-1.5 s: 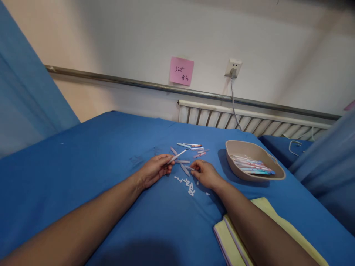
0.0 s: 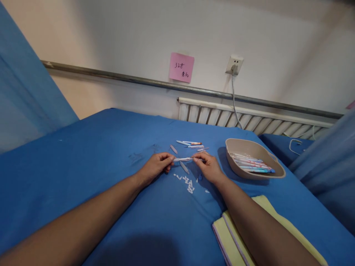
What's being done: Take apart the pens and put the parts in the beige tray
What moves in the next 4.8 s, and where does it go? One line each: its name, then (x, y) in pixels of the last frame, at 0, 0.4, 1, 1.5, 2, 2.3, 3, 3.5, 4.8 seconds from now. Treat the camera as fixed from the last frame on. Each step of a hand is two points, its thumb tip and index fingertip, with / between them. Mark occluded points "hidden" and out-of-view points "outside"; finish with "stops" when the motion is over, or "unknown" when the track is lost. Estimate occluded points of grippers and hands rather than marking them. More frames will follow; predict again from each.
lilac pen with white refill: (182, 160) (182, 163) (182, 163) (183, 163) (179, 160) (178, 162) (185, 162) (198, 154) hidden
pale pink pen barrel: (191, 159) (192, 162) (192, 162) (192, 163) (189, 160) (188, 163) (195, 163) (208, 157) hidden
left hand: (177, 158)/(174, 164) (178, 161)/(176, 166) (177, 159)/(173, 165) (179, 163)/(176, 163) (179, 162)/(179, 154) (179, 165)/(178, 159) (179, 162)/(176, 163) (174, 154)/(174, 151) (169, 153)/(169, 152)
right hand: (194, 159)/(191, 159) (191, 162)/(188, 162) (190, 164)/(187, 162) (190, 164)/(187, 163) (190, 161)/(189, 162) (190, 162)/(188, 163) (189, 163)/(187, 162) (208, 157)/(203, 154) (202, 152)/(199, 149)

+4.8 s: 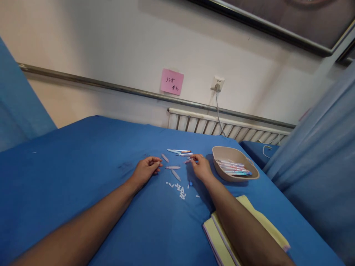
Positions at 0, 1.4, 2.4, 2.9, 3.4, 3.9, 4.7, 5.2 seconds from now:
translucent lilac pen grip: (176, 175) (174, 177) (165, 167) (172, 168) (170, 170) (178, 183) (173, 165) (173, 167)
white pen refill: (186, 154) (180, 164) (184, 168) (182, 170) (182, 173) (189, 185) (176, 159) (179, 162)
pink patterned pen barrel: (194, 156) (194, 156) (194, 156) (194, 156) (194, 156) (194, 156) (194, 156) (187, 174)
left hand: (163, 162)/(162, 162) (175, 180)/(175, 178) (170, 170)/(169, 168) (170, 164)/(167, 167) (175, 173)/(172, 173) (183, 188)/(181, 186) (174, 168)/(172, 168) (175, 171)/(174, 170)
right hand: (193, 161)/(190, 158) (184, 166)/(181, 164) (185, 170)/(186, 171) (184, 171)/(183, 172) (184, 170)/(184, 173) (194, 163)/(181, 168) (196, 170)/(195, 168) (190, 176)/(188, 175)

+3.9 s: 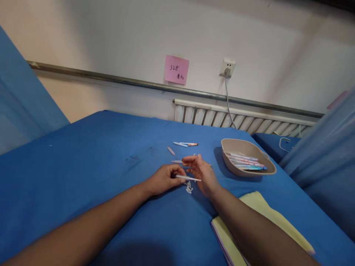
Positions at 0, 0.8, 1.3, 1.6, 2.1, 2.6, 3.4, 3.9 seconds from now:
translucent lilac pen grip: (181, 177) (175, 157) (176, 160) (176, 162) (176, 164) (175, 169) (181, 166) (179, 165)
white pen refill: (194, 179) (179, 151) (182, 154) (184, 158) (184, 159) (183, 168) hidden hidden
pink patterned pen barrel: hidden (194, 165) (191, 167) (195, 156) (195, 158) (190, 167) stops
left hand: (187, 182)/(186, 180) (179, 160)/(177, 161) (179, 164)/(178, 163) (180, 167)/(180, 165) (179, 167)/(181, 166) (181, 172)/(184, 172) (180, 166)/(176, 166) (180, 166)/(179, 160)
right hand: (199, 156)/(185, 160) (203, 162)/(201, 161) (195, 169)/(194, 168) (198, 159)/(196, 159) (200, 158)/(196, 159) (194, 164)/(190, 167) (192, 168)/(190, 168) (192, 168)/(190, 168)

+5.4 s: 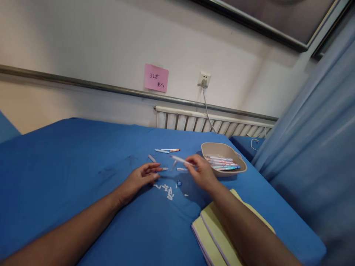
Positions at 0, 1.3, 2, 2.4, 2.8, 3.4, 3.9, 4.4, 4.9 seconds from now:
white pen refill: (167, 149) (167, 149) (162, 152) (177, 161) (172, 170) (171, 172) stops
orange and white pen barrel: (175, 150) (172, 153) (174, 158) (176, 161) stops
left hand: (160, 175)/(160, 165) (145, 163)/(145, 162) (154, 178)/(160, 170) (158, 179)/(159, 177) (156, 170)/(159, 168) (156, 172)/(158, 168) stops
right hand: (187, 164)/(185, 163) (172, 156)/(170, 154) (167, 154)/(164, 153) (179, 164)/(178, 163) (176, 168)/(177, 171) (175, 171)/(177, 174) stops

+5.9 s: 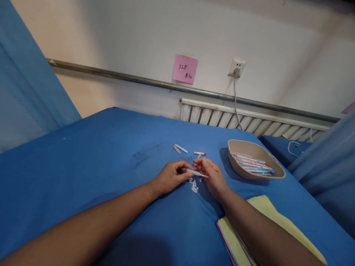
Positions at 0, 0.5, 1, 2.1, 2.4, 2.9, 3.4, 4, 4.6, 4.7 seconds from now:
translucent lilac pen grip: (192, 171) (194, 175) (186, 156) (184, 159) (186, 161) (187, 161) (189, 164) (184, 165) (189, 163) (188, 164)
white pen refill: (202, 175) (207, 176) (194, 151) (194, 156) (196, 158) (196, 159) (195, 163) hidden hidden hidden
white and lilac pen barrel: hidden hidden (205, 162) (210, 152) (215, 153) (212, 155) (206, 163) stops
left hand: (194, 174)/(194, 173) (194, 178)/(198, 177) (187, 162)/(186, 160) (184, 163)/(185, 163) (185, 165)/(187, 165) (185, 166)/(187, 165) (187, 166)/(188, 167) (187, 169)/(188, 167) (187, 162)/(186, 158) (186, 160)/(185, 165)
right hand: (204, 159)/(196, 162) (221, 152)/(199, 157) (211, 163)/(210, 159) (210, 153)/(211, 156) (214, 151)/(214, 157) (212, 153)/(211, 157) (201, 164)/(202, 164) stops

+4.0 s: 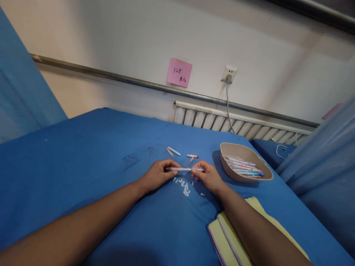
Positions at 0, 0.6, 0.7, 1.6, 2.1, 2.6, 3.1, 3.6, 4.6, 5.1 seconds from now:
translucent lilac pen grip: (177, 169) (182, 167) (181, 168) (178, 165) (242, 164) hidden hidden hidden hidden hidden
white and lilac pen barrel: (197, 169) (198, 168) (197, 168) (194, 169) (257, 167) hidden hidden hidden hidden hidden
translucent lilac pen piece: (170, 151) (170, 151) (170, 151) (170, 151) (170, 151) (170, 151) (170, 151) (166, 155) (183, 157) (181, 159)
small clear pink pen cap: (191, 160) (191, 160) (191, 160) (191, 160) (191, 160) (191, 160) (188, 162) (185, 164) (189, 159) (187, 162)
left hand: (180, 173)/(180, 171) (179, 166)/(178, 162) (179, 164)/(177, 169) (178, 172)/(179, 158) (177, 165)/(177, 160) (171, 164)/(171, 162) (164, 154)/(169, 150) (165, 157)/(168, 154) (181, 159)/(182, 161) (180, 161)/(179, 165)
right hand: (191, 170)/(194, 171) (192, 169)/(193, 170) (192, 169)/(193, 170) (191, 172)/(189, 171) (254, 167)/(252, 167) (233, 158)/(230, 158) (191, 165)/(186, 161) (190, 167)/(188, 165) (190, 160)/(189, 162) (188, 163)/(187, 164)

